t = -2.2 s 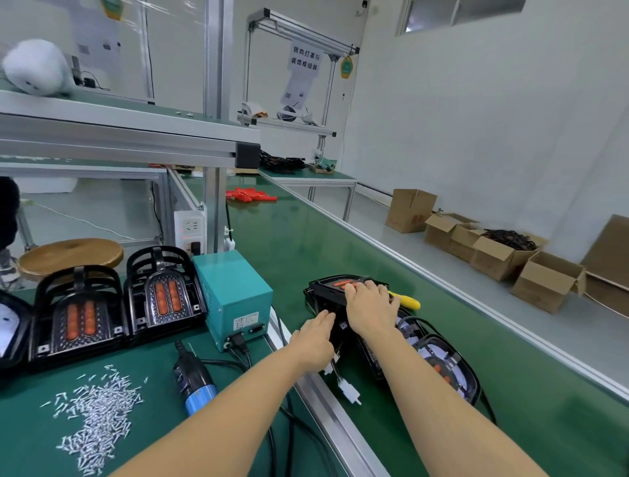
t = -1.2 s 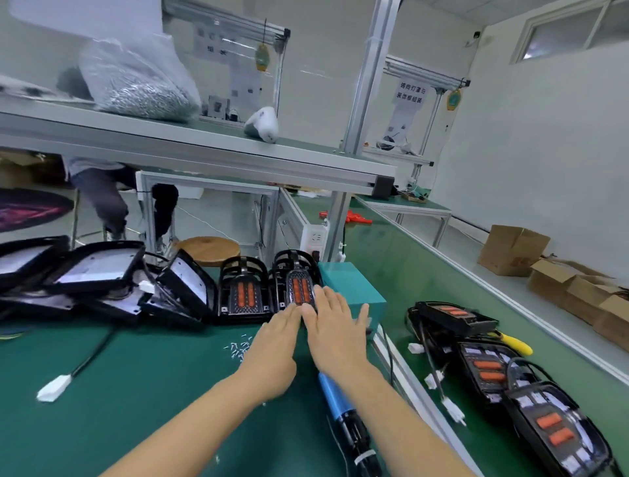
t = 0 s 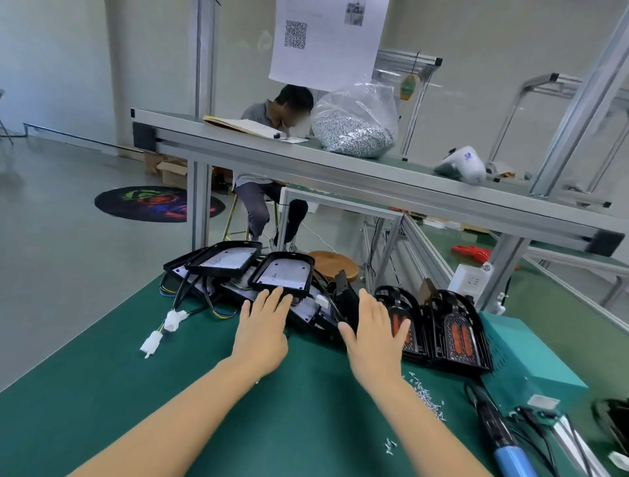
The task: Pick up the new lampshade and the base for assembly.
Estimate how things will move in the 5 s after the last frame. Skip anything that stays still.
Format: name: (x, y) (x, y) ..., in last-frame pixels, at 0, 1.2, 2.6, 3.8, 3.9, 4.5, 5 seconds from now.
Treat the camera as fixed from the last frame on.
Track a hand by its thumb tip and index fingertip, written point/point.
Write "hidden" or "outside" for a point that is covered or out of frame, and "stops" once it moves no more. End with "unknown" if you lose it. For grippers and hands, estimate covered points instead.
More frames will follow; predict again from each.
black lamp base with white LED board and cable: (226, 259) (227, 254) (277, 300) (331, 414) (327, 419) (313, 437) (310, 444)
left hand: (280, 325)/(286, 285) (211, 275)/(224, 273) (122, 337)/(117, 319) (214, 376)/(231, 368) (203, 384)/(219, 375) (249, 385)/(251, 353) (311, 379)/(323, 345)
right hand: (345, 317)/(367, 285) (301, 312)/(307, 276) (286, 318)/(286, 301) (355, 435)/(348, 418) (354, 441)/(346, 421) (348, 455)/(341, 416) (349, 464)/(332, 427)

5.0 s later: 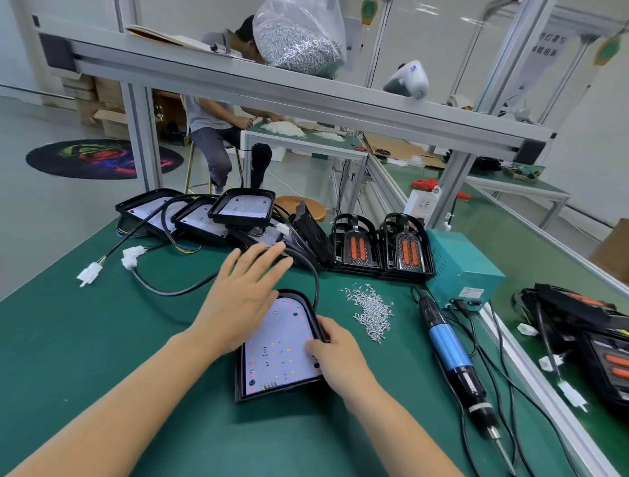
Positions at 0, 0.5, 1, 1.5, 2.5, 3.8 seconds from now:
black lamp base with white LED board and cable: (280, 346) (287, 328) (289, 323) (290, 324) (286, 323) (270, 337)
black lampshade insert with two orange strips: (409, 251) (409, 251) (409, 251) (409, 249) (339, 244) (277, 332)
left hand: (272, 288)/(283, 260) (250, 281)/(248, 276) (257, 294)/(251, 303) (255, 296)/(251, 305) (241, 281)/(238, 299) (241, 314)/(249, 296)
right hand: (310, 349)/(294, 325) (316, 343)/(304, 317) (320, 300)/(318, 315) (374, 263)/(381, 255) (361, 284)/(352, 270) (291, 337)/(287, 307)

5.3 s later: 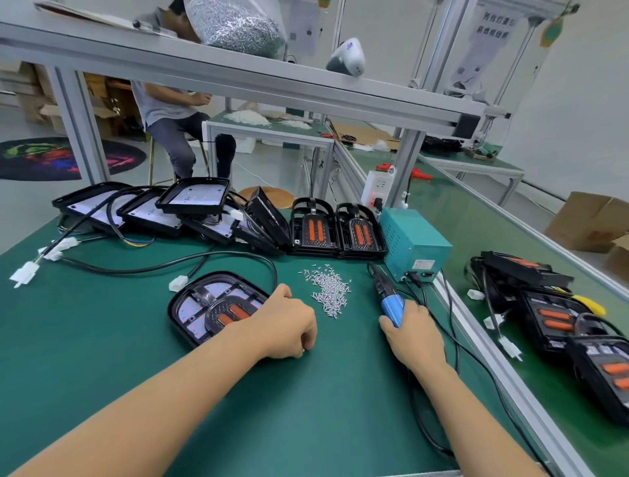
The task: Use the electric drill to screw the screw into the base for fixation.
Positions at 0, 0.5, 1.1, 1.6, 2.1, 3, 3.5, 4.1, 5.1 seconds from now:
black lamp base with white LED board and cable: (222, 313) (222, 313) (222, 313) (222, 313) (222, 313) (222, 313) (239, 326) stops
black lampshade insert with two orange strips: (228, 313) (228, 313) (228, 313) (228, 313) (228, 313) (228, 313) (244, 325) stops
blue and black electric screwdriver: (395, 312) (395, 310) (415, 275) (395, 223) (353, 206) (349, 210) (325, 221) (300, 226) (308, 226)
small silver screw: hidden hidden hidden hidden (245, 259) (250, 261) (232, 267) (223, 279) (228, 277)
left hand: (298, 344)/(308, 343) (298, 330)/(303, 340) (284, 280)/(283, 274) (256, 270)/(259, 265) (240, 262)/(250, 262) (247, 264)/(251, 260) (185, 300)/(182, 297) (200, 285)/(199, 281) (209, 282)/(211, 288)
right hand: (386, 314)/(403, 311) (386, 313)/(404, 311) (384, 275)/(390, 265) (390, 190)/(394, 184) (345, 177)/(358, 169) (341, 184)/(357, 174) (317, 197)/(336, 185) (296, 206)/(315, 193) (297, 203)/(323, 185)

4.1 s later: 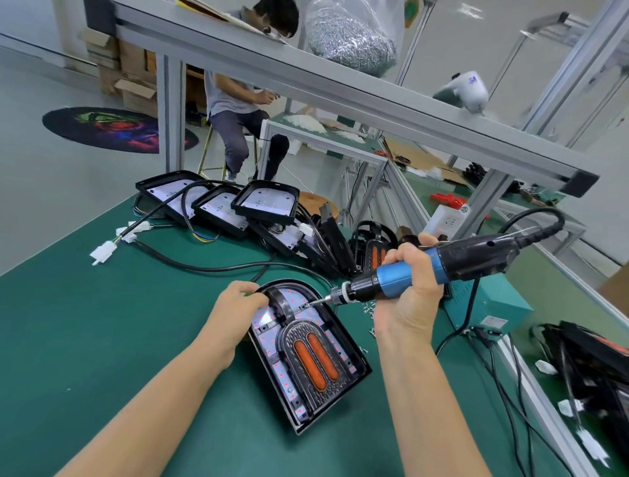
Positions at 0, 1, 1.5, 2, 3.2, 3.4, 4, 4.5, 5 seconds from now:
blue and black electric screwdriver: (408, 273) (411, 272) (424, 275) (427, 273) (434, 278) (433, 278) (435, 282) (440, 290) (433, 291)
left hand: (266, 299)/(265, 295) (276, 299)/(276, 305) (314, 305)/(312, 301) (317, 306)/(314, 303) (311, 304)/(317, 316) (311, 302)/(317, 313) (309, 304)/(314, 313) (304, 302)/(315, 306) (302, 298)/(309, 296)
right hand: (398, 246)/(422, 236) (402, 244)/(424, 225) (411, 245)/(434, 236) (414, 246)/(437, 230) (418, 251)/(439, 240) (419, 251)/(439, 238) (422, 254)/(443, 243) (430, 259)/(451, 253) (423, 259)/(445, 254)

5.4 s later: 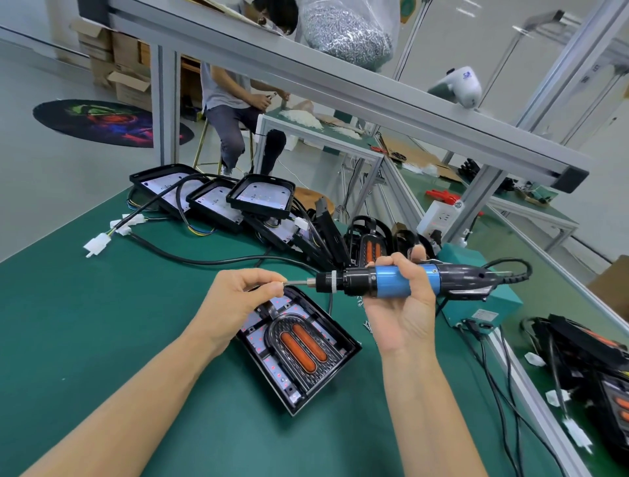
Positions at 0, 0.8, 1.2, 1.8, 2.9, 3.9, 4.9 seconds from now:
black lamp base with white LED board and cable: (296, 348) (297, 346) (299, 345) (307, 345) (307, 343) stops
black lampshade insert with two orange strips: (301, 346) (301, 346) (305, 347) (314, 348) (315, 348) (314, 345) (327, 340)
blue and black electric screwdriver: (405, 280) (384, 274) (386, 270) (394, 268) (384, 256) (387, 267) (518, 353)
small silver screw: (285, 283) (284, 307) (286, 306) (294, 303) (297, 304) hidden hidden
left hand: (282, 287)/(289, 282) (285, 314)/(252, 284) (287, 310)/(257, 279) (298, 312)/(268, 276) (299, 310)/(268, 274) (294, 311)/(261, 277) (365, 331)/(363, 326)
right hand: (392, 259)/(417, 243) (361, 259)/(389, 237) (365, 255)/(390, 232) (373, 253)/(398, 228) (360, 241)/(388, 219) (366, 249)/(392, 227) (505, 319)/(546, 320)

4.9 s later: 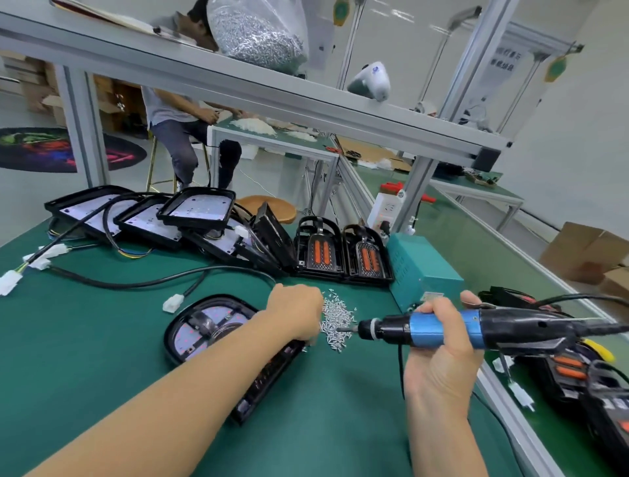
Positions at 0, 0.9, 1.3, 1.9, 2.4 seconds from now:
blue and black electric screwdriver: (442, 329) (445, 329) (447, 321) (426, 293) (416, 294)
small silver screw: hidden hidden (323, 295) (272, 301) (266, 307)
left hand: (312, 332)/(310, 326) (311, 312)/(317, 319) (315, 296)/(320, 293) (269, 310)/(274, 302) (264, 313)/(270, 306)
right hand: (430, 299)/(462, 294) (430, 299)/(462, 293) (431, 292)/(464, 282) (413, 259)/(444, 246) (403, 259)/(431, 244)

